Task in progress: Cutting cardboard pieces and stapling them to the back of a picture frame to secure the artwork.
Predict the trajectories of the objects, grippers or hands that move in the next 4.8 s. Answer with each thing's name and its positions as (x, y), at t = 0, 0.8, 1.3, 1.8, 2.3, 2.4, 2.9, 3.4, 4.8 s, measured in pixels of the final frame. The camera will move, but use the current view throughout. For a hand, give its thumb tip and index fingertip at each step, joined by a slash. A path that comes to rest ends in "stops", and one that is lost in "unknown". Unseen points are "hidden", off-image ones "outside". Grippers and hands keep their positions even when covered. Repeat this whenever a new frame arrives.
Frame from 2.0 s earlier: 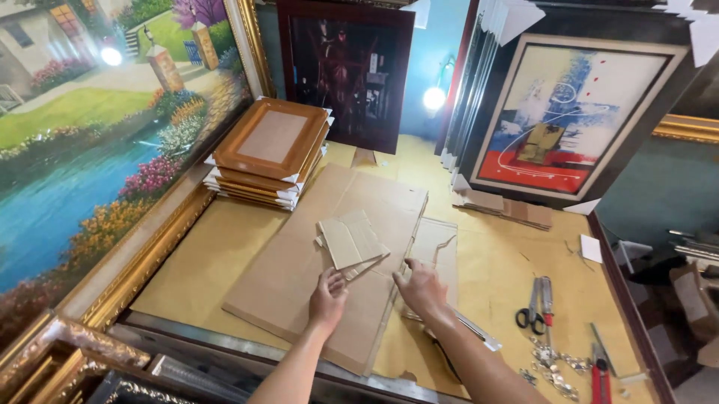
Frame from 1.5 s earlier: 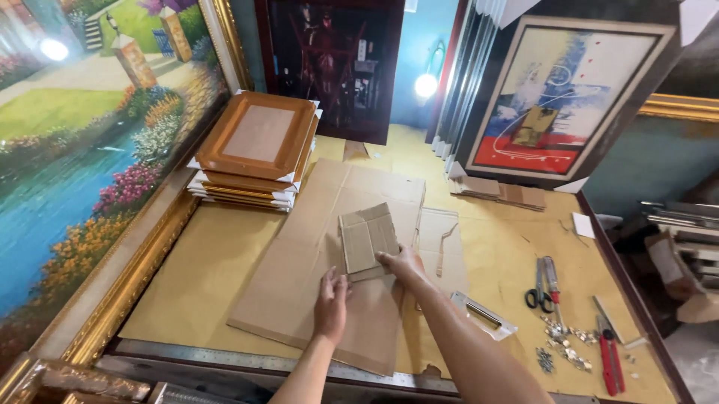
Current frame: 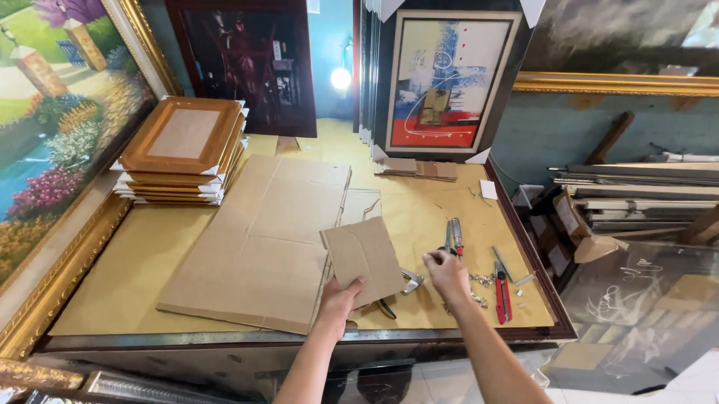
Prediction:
black-handled scissors: (447, 244) (412, 245) (357, 304) (345, 303) (324, 309) (318, 315) (322, 299) (328, 300) (332, 311)
small brown cardboard piece: (363, 260) (323, 244) (301, 232) (289, 265) (274, 263) (272, 255) (291, 243) (296, 241) (285, 235)
left hand: (364, 278)/(358, 267) (328, 256)/(318, 258) (304, 251)/(300, 245) (280, 276)/(262, 274) (264, 272)/(264, 286) (253, 267)/(257, 278) (273, 255)/(271, 266) (280, 252)/(277, 263) (268, 250)/(268, 255)
right hand: (424, 258)/(427, 261) (416, 254)/(408, 255) (353, 319)/(345, 318) (337, 316)/(332, 317) (314, 318)/(311, 329) (309, 327)/(306, 333) (314, 306)/(313, 310) (321, 304)/(321, 312) (333, 315)/(330, 335)

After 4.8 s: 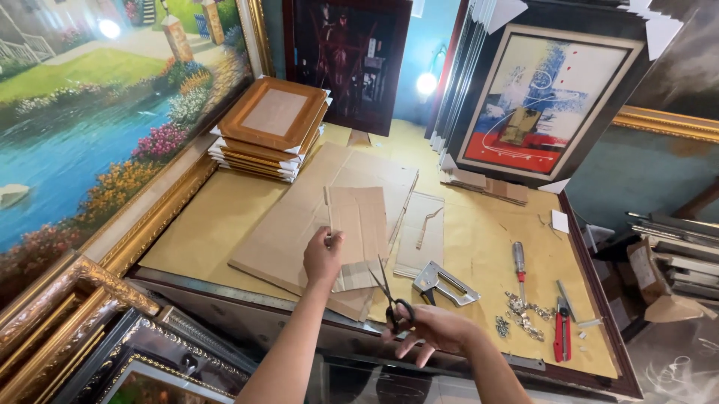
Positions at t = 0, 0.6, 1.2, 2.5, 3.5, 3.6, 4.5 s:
black-handled scissors: (392, 304) (392, 280) (400, 273) (411, 267) (405, 269) (404, 269) (417, 250)
small brown cardboard piece: (356, 223) (387, 231) (383, 235) (388, 235) (390, 247) (391, 245) (408, 231)
left hand: (339, 233)/(336, 239) (367, 235)/(353, 228) (370, 240)/(371, 245) (367, 218)/(367, 227) (382, 235)/(376, 243) (380, 235)/(373, 243) (392, 241)/(392, 249)
right hand: (398, 308)/(388, 326) (392, 284)/(382, 298) (394, 275)/(390, 281) (415, 259)/(412, 292) (392, 260)/(395, 277) (393, 260)/(395, 277) (408, 244)/(412, 266)

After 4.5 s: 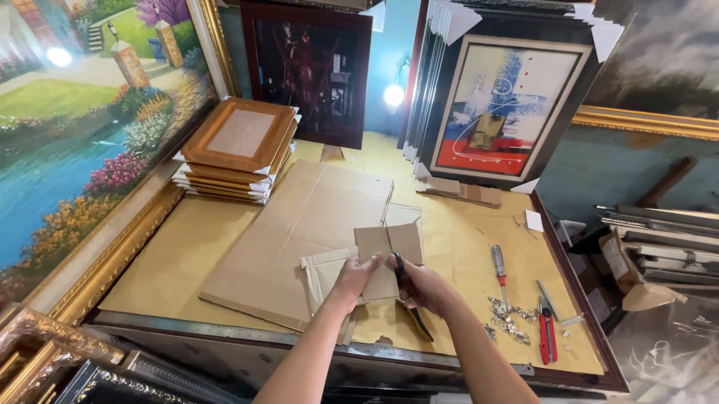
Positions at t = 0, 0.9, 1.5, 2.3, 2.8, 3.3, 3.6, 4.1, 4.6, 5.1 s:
black-handled scissors: (398, 265) (424, 273) (365, 322) (387, 311) (385, 307) (390, 311) (387, 312) (386, 306) (391, 297) (394, 282)
small brown cardboard piece: (380, 254) (360, 293) stops
small brown cardboard piece with creased edge: (325, 277) (329, 274) (297, 270) (365, 249) (363, 246) (367, 260) (367, 259) (373, 267) (374, 260) (377, 261)
left hand: (371, 257)/(373, 265) (346, 295)/(307, 269) (285, 274)/(284, 271) (349, 254)/(349, 250) (348, 249)/(346, 246) (354, 262)/(353, 260) (353, 261)/(350, 258) (360, 265)/(358, 261) (362, 260)/(362, 253) (372, 265)/(366, 257)
right hand: (388, 260)/(394, 281) (420, 264)/(406, 281) (358, 321)/(350, 322) (383, 314)/(379, 331) (380, 308)/(377, 326) (381, 313)/(385, 332) (378, 313)/(384, 332) (381, 305)/(379, 322) (390, 293)/(387, 319) (382, 279)/(391, 294)

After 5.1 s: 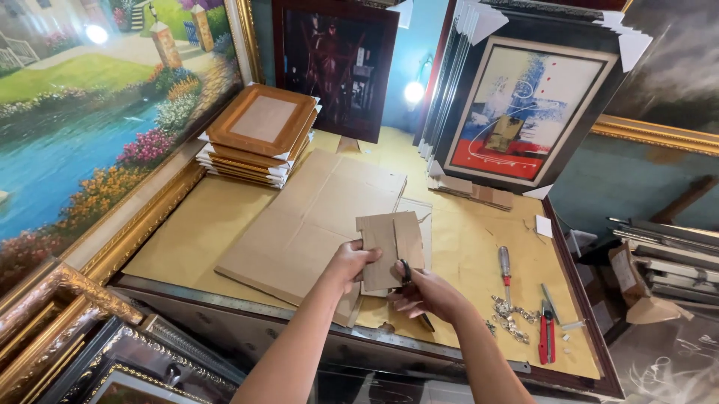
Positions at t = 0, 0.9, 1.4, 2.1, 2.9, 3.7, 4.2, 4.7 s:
black-handled scissors: (402, 269) (398, 265) (419, 263) (453, 259) (459, 265) stops
small brown cardboard piece with creased edge: (388, 249) (380, 264) (362, 269) (375, 253) (351, 273) stops
brown cardboard strip: hidden hidden (400, 284) (403, 275) (409, 223) (443, 356) outside outside
left hand: (383, 252)/(377, 245) (382, 263)/(376, 258) (363, 263)/(353, 259) (395, 288)/(392, 261) (348, 310)/(344, 282) (418, 344)/(416, 336) outside/(508, 371) outside
right hand: (392, 264)/(398, 282) (387, 260)/(386, 278) (409, 259)/(418, 269) (450, 269)/(447, 266) (422, 215)/(424, 211) (473, 381)/(494, 367) outside outside

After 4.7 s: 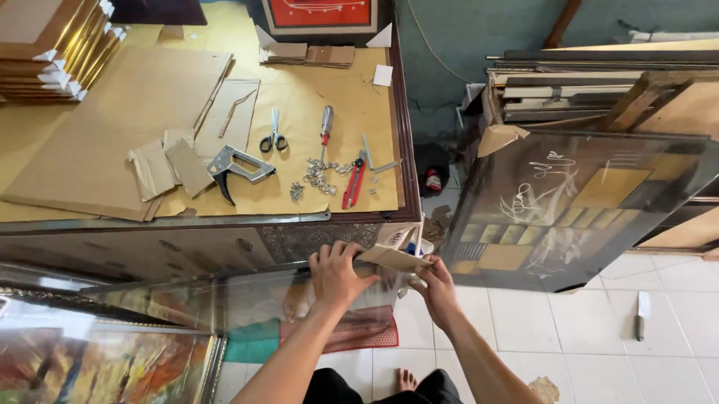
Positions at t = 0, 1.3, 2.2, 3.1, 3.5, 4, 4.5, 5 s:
silver staple gun with black and yellow handle: (237, 168) (237, 168) (237, 168) (221, 154) (377, 178) (439, 309) (444, 345) (447, 356)
brown cardboard strip: (393, 258) (396, 260) (392, 274) (390, 268) (390, 266) (408, 321) (414, 374) outside
large thin dark picture frame with glossy panel: (242, 294) (253, 304) (238, 307) (215, 302) (254, 304) (273, 337) (291, 364) (291, 392)
left hand: (376, 275)/(358, 254) (394, 270)/(371, 257) (393, 287)/(383, 281) (373, 250)/(364, 245) (392, 278)/(388, 270) (409, 331)/(407, 315) (422, 379)/(417, 364) outside/(422, 397)
right hand: (417, 271)/(423, 261) (396, 290)/(415, 261) (397, 245)/(383, 238) (211, 174)/(242, 163) (386, 176)/(376, 172) (439, 279)/(445, 298) (428, 330)/(441, 350) (439, 345)/(443, 359)

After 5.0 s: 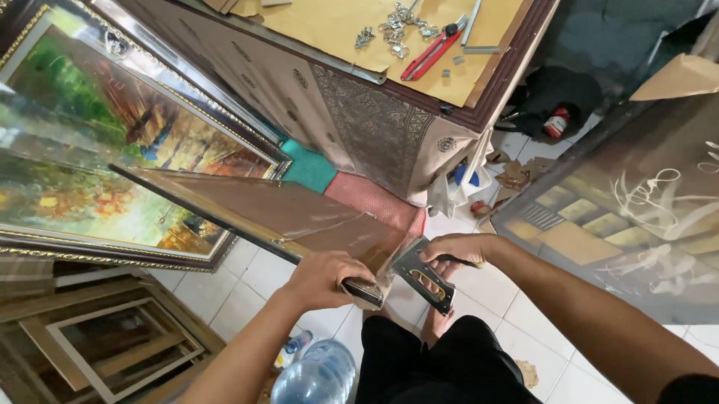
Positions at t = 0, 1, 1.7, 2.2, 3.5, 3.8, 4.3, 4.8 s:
silver staple gun with black and yellow handle: (422, 274) (415, 255) (420, 50) outside outside stops
brown cardboard strip: (364, 293) (360, 296) (397, 191) (390, 152) (420, 161) (417, 164) (404, 195) (404, 196)
large thin dark picture frame with glossy panel: (275, 219) (264, 222) (250, 147) (238, 103) (286, 138) (282, 142) (268, 159) (261, 147)
left hand: (366, 297)/(372, 286) (361, 298)/(365, 287) (396, 204)/(402, 188) (394, 158)/(386, 157) (415, 164)/(394, 156) (411, 178)/(395, 164) (396, 212)/(393, 199) (388, 205)/(397, 194)
right hand: (420, 260)/(417, 274) (419, 263)/(421, 254) (408, 81)/(434, 41) outside (437, 165)/(437, 167) (416, 176)/(426, 183) (405, 215)/(405, 192) (398, 202)/(402, 194)

